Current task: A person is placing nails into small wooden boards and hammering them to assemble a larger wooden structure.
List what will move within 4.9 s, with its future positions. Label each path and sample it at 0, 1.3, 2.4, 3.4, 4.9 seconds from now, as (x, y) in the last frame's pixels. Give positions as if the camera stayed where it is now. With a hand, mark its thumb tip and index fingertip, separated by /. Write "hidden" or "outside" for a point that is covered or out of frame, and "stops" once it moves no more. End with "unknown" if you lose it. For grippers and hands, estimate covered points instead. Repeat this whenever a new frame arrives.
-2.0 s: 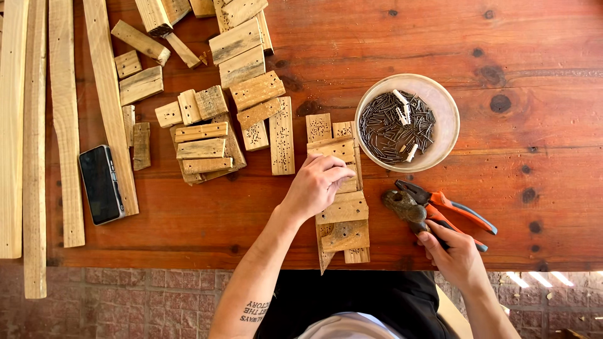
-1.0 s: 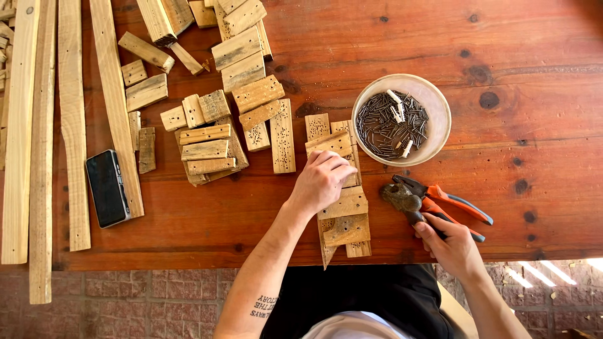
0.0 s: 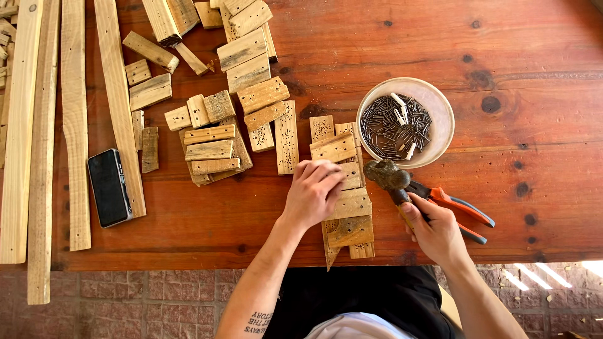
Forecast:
ball-peen hammer with yellow handle: (395, 188) (397, 188) (399, 200) stops
left hand: (343, 182)/(345, 178) (338, 188)/(342, 184) (353, 173)/(352, 172) (422, 146)/(426, 141) (418, 139)/(419, 139)
right hand: (405, 205)/(399, 193) (404, 209)/(401, 209) (408, 219)/(402, 216) (401, 222)/(403, 208) (404, 219)/(401, 208)

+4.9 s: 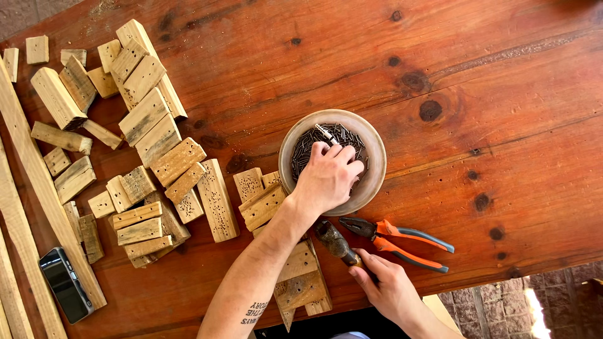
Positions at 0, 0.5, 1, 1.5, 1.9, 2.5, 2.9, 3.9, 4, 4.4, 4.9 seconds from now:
ball-peen hammer with yellow handle: (342, 249) (343, 247) (342, 248) (342, 248) (342, 248) (342, 247) (342, 247) (345, 245) (346, 244) (350, 239) (341, 257)
small metal nail: hidden hidden hidden hidden hidden hidden hidden hidden (319, 194) (250, 257) (254, 245)
left hand: (352, 174)/(354, 174) (339, 170)/(352, 169) (340, 164)/(347, 166) (349, 166)/(356, 162) (340, 164)/(352, 147) (346, 169)/(349, 153) (346, 169)/(344, 164) (337, 182)/(347, 166) (317, 198)/(328, 183) (248, 259)/(251, 255) (258, 246)/(254, 245)
right hand: (352, 269)/(351, 253) (352, 268)/(349, 253) (353, 268)/(350, 252) (353, 268)/(349, 252) (353, 267)/(350, 253) (354, 267)/(350, 252) (354, 267)/(350, 252) (354, 266)/(351, 250) (355, 265)/(351, 250) (358, 260)/(355, 244) (348, 276)/(341, 270)

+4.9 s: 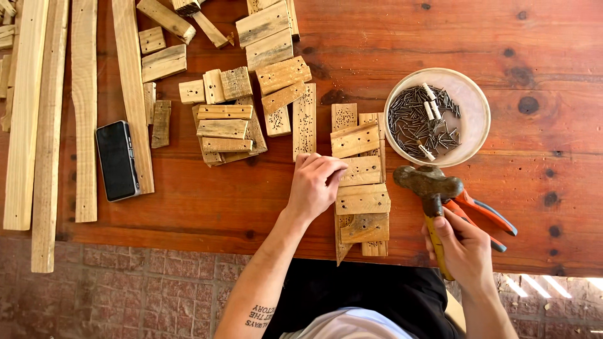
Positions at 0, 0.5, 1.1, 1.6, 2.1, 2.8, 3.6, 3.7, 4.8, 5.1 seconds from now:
ball-peen hammer with yellow handle: (432, 201) (392, 185) (385, 180) (372, 182) (384, 178) (371, 183) (425, 210) (425, 207) (413, 213) (412, 211)
left hand: (347, 171)/(346, 168) (343, 169)/(345, 166) (342, 170)/(339, 164) (340, 177)/(340, 169) (347, 197)/(345, 183) (346, 197)/(345, 182) (357, 147)/(354, 127) (358, 149)/(360, 131) (403, 126)/(415, 126) (412, 122)/(414, 129)
right hand: (437, 217)/(424, 214) (403, 207)/(397, 191) (393, 201)/(389, 187) (383, 202)/(381, 186) (390, 202)/(390, 182) (386, 205)/(385, 188) (433, 224)/(419, 218) (433, 222)/(419, 213) (418, 229)/(420, 215) (418, 228)/(419, 214)

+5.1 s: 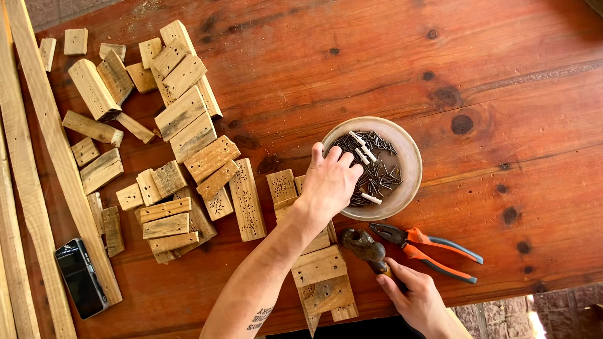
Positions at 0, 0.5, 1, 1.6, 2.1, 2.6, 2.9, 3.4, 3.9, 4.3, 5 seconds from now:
ball-peen hammer with yellow handle: (373, 259) (373, 256) (375, 254) (374, 252) (372, 246) (352, 227) (343, 226) (356, 227) (352, 246) (347, 241) (375, 257)
left hand: (345, 175)/(351, 179) (337, 183)/(339, 186) (306, 198)/(305, 194) (308, 210)/(305, 204) (309, 214)/(301, 208) (308, 213)/(302, 209) (309, 213)/(306, 207) (298, 219)/(302, 216) (297, 221)/(301, 215) (296, 221)/(299, 214) (316, 215)/(311, 209)
right hand: (380, 278)/(382, 259) (382, 277)/(381, 260) (383, 274)/(382, 257) (381, 272)/(379, 256) (380, 267)/(374, 259) (360, 249)/(355, 233) (352, 251)/(351, 234) (364, 249)/(358, 231) (356, 268)/(362, 286) (353, 264)/(353, 257) (385, 273)/(374, 259)

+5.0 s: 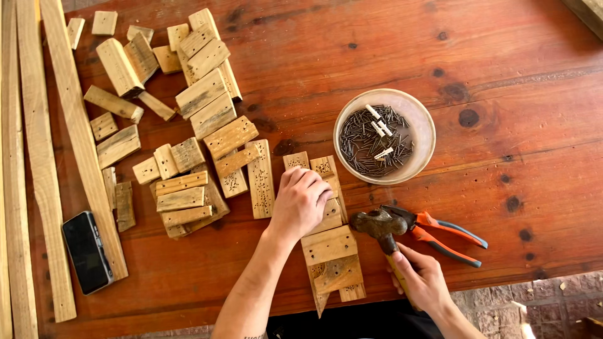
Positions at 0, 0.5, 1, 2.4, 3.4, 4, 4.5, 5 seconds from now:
ball-peen hammer with yellow handle: (385, 239) (389, 239) (388, 237) (386, 235) (387, 233) (390, 235) (386, 228) (338, 205)
left hand: (332, 194)/(328, 189) (363, 152)/(366, 155) (382, 182)/(377, 157) (387, 181)/(393, 177) (389, 174)/(395, 180) (302, 199)/(301, 194) (302, 200)/(302, 197) (300, 197)/(292, 186)
right hand: (396, 253)/(384, 242) (398, 251)/(384, 253) (398, 249)/(384, 252) (395, 248)/(384, 257) (397, 247)/(383, 250) (398, 246)/(388, 257) (392, 243)/(381, 246) (349, 228)/(340, 223)

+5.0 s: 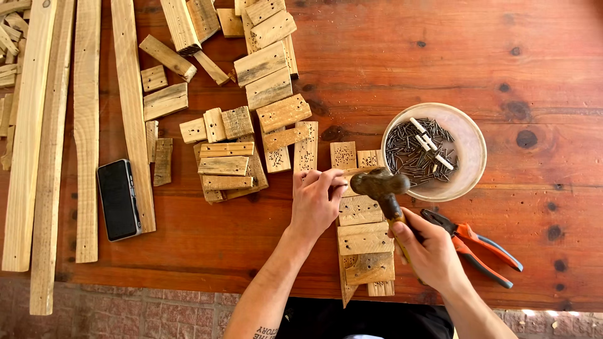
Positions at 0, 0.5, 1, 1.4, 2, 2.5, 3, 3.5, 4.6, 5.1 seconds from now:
ball-peen hammer with yellow handle: (387, 200) (381, 197) (364, 199) (375, 197) (391, 212) (366, 199) (408, 215) (430, 237) (371, 198) (428, 239)
left hand: (346, 185)/(343, 172) (347, 192)/(342, 176) (342, 205)/(344, 200) (342, 203)/(344, 199) (347, 192)/(343, 174) (345, 196)/(341, 170) (347, 190)/(347, 182) (348, 188)/(344, 181) (349, 199)/(341, 171) (347, 187)/(346, 182)
right hand: (397, 224)/(385, 218) (386, 223)/(383, 214) (378, 226)/(377, 208) (385, 224)/(384, 205) (402, 235)/(394, 221) (380, 226)/(379, 207) (416, 240)/(408, 234) (438, 260)/(429, 265) (383, 220)/(387, 200) (438, 266)/(439, 244)

